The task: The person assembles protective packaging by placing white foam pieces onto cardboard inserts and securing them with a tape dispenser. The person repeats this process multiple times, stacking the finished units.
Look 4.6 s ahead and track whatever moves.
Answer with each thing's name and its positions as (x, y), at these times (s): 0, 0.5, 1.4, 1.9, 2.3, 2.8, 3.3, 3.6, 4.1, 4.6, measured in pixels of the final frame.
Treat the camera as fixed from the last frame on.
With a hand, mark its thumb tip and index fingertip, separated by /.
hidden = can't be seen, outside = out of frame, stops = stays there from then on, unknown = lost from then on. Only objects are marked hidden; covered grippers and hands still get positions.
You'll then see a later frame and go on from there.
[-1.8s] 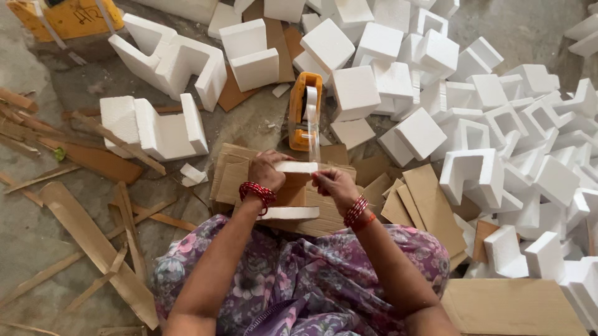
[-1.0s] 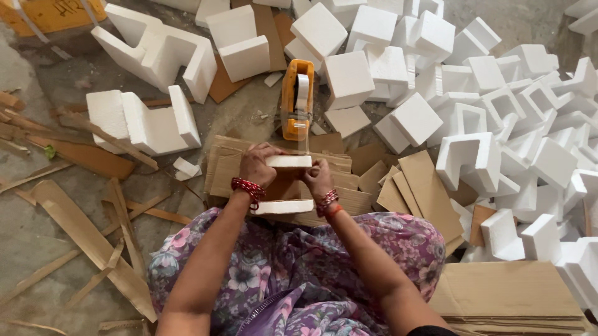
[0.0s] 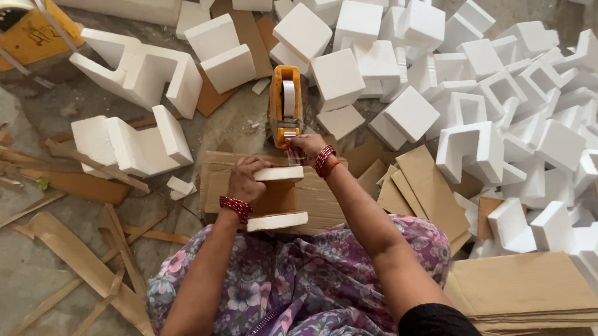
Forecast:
white foam U-piece wrapped in cardboard: (278, 197) (276, 193) (276, 199) (299, 200) (306, 208) (302, 223) (298, 227) (299, 214) (307, 193) (312, 194)
left hand: (256, 181)/(275, 166) (255, 177)/(271, 161) (253, 183)/(270, 166) (285, 181)/(287, 166) (281, 188)/(293, 176) (278, 225)/(289, 224) (276, 227)/(289, 223) (277, 203)/(279, 193) (295, 180)/(295, 162) (295, 174)/(296, 159)
right hand: (289, 138)/(286, 141) (283, 152)/(286, 155) (280, 184)/(286, 163) (335, 170)/(322, 166) (322, 178)/(311, 176) (344, 169)/(340, 158) (307, 197)/(309, 196) (314, 162)/(314, 162) (288, 107)/(291, 116) (308, 175)/(302, 179)

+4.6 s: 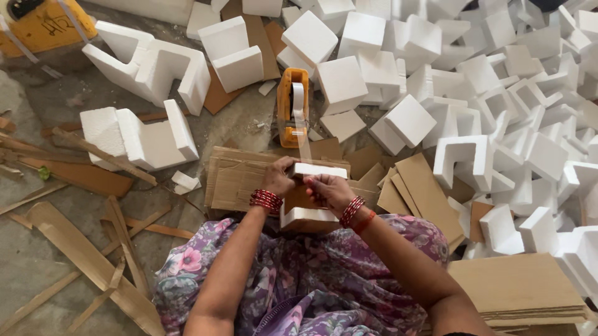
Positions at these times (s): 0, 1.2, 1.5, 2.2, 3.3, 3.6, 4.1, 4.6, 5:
white foam U-piece wrapped in cardboard: (314, 196) (314, 207) (316, 210) (315, 212) (314, 215) (317, 192) (315, 197) (313, 189) (313, 190)
left hand: (298, 176)/(300, 162) (300, 191)/(300, 176) (304, 197)/(302, 180) (304, 197)/(298, 183) (299, 200)/(289, 186) (297, 189)/(297, 179) (298, 187)/(297, 171) (300, 175)/(306, 160) (299, 179)/(305, 163)
right hand: (311, 178)/(306, 182) (308, 202)/(302, 203) (298, 135)/(298, 143) (297, 169)/(301, 170) (294, 201)/(286, 179) (327, 189)/(332, 165) (312, 127)/(313, 135) (321, 164)/(318, 166) (315, 198)/(315, 192)

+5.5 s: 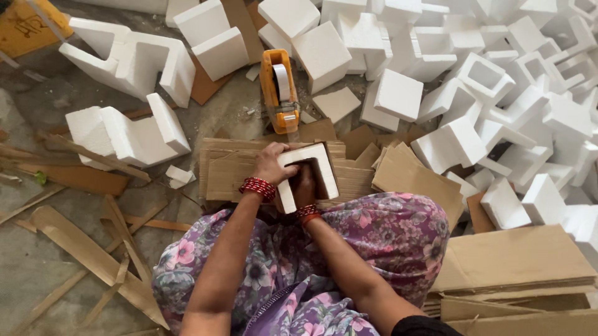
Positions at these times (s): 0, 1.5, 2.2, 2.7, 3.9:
white foam U-piece wrapped in cardboard: (306, 175) (305, 193) (303, 240) (306, 248) hidden
white foam U-piece: (448, 149) (448, 149) (448, 149) (448, 149) (455, 168)
left hand: (295, 169)/(290, 150) (292, 180)/(289, 167) (300, 262)/(299, 264) (299, 262)/(298, 257) (459, 292)/(490, 301)
right hand: (292, 172)/(291, 165) (295, 152)/(303, 153) (285, 198)/(286, 168) (287, 225)/(282, 199) (456, 171)/(485, 147)

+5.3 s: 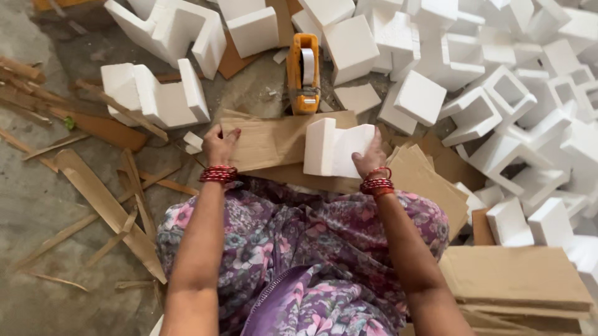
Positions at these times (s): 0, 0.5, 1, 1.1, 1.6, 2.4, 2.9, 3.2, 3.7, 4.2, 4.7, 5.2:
white foam U-piece: (338, 149) (310, 143) (301, 148) (301, 148) (302, 146) (303, 150) (305, 147) (293, 152) (300, 156) (296, 154) (296, 156) (301, 156)
long brown cardboard strip: (290, 142) (277, 158) (271, 162) (270, 162) (279, 157) (339, 143) (293, 170) hidden hidden hidden hidden hidden
orange-faced cardboard sheet: (426, 183) (426, 183) (426, 183) (426, 183) (426, 183) (426, 183) (426, 183) (426, 183) (426, 183) (424, 194) (430, 194) (550, 175)
left hand: (240, 130)/(235, 132) (248, 146)/(242, 141) (263, 135)/(254, 141) (268, 133)/(260, 141) (292, 145)/(267, 126) (297, 148)/(271, 129) (294, 161)/(276, 141) (289, 180)/(305, 132) (299, 193)/(314, 136) (297, 192)/(310, 140) (297, 192)/(307, 145) (297, 191)/(307, 146)
right hand: (357, 157)/(381, 130) (328, 143)/(343, 106) (321, 146)/(329, 108) (320, 146)/(329, 108) (336, 127)/(332, 127) (350, 134)/(358, 131) (333, 150)/(330, 122) (321, 135)/(304, 119) (428, 216)/(443, 169) (418, 218)/(435, 177) (415, 215)/(428, 169) outside/(560, 138)

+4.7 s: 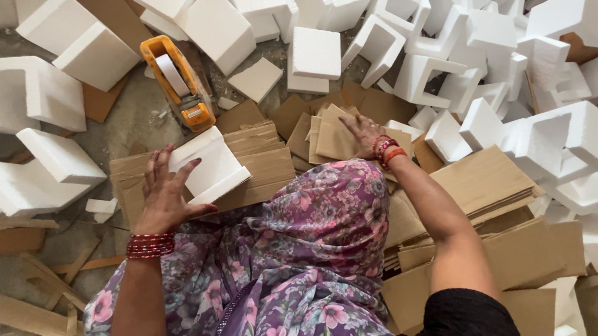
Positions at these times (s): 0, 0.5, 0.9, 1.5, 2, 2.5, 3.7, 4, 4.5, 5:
white foam U-piece: (208, 167) (212, 166) (209, 168) (195, 194) (212, 189) (227, 185) (222, 170) (221, 173) (214, 176) (222, 170)
orange-faced cardboard sheet: (358, 137) (432, 83) (279, 116) (209, 152) (204, 155) (218, 164) (219, 173) (219, 174) (207, 180) (216, 176)
left hand: (213, 212)/(198, 161) (214, 210)/(200, 161) (220, 212)/(201, 164) (205, 196)/(190, 156) (199, 180)/(183, 164) (189, 171)/(170, 159) (180, 160)/(174, 157) (186, 160)/(175, 157) (183, 167)/(179, 158) (192, 165)/(189, 157)
right hand: (349, 166)/(341, 117) (476, 91)/(420, 47) (342, 84)/(288, 104) (225, 152)/(229, 145) (232, 163)/(226, 146) (237, 162)/(237, 158) (224, 166)/(224, 157) (226, 166)/(229, 156) (221, 188)/(223, 185) (235, 170)/(222, 169)

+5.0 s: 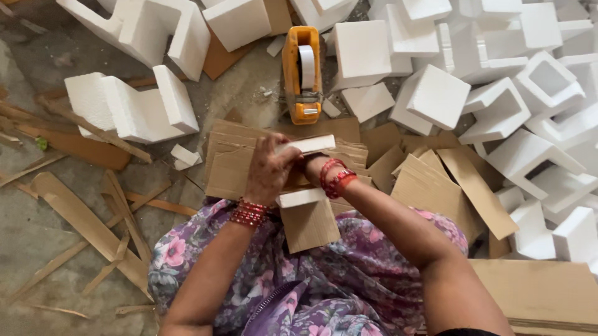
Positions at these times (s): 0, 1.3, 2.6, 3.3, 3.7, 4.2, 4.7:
long brown cardboard strip: (309, 226) (306, 220) (287, 236) (294, 236) (292, 237) (291, 237) (289, 231)
left hand: (295, 160)/(297, 152) (283, 156)/(286, 155) (283, 162)/(302, 145) (288, 166)/(304, 143) (294, 163)/(306, 144) (283, 161)/(304, 144) (283, 157)/(301, 143)
right hand: (306, 174)/(294, 169) (297, 159)/(290, 154) (319, 154)/(315, 129) (309, 103)/(318, 107) (320, 131)/(321, 137) (321, 173)/(321, 176) (310, 153)/(321, 149)

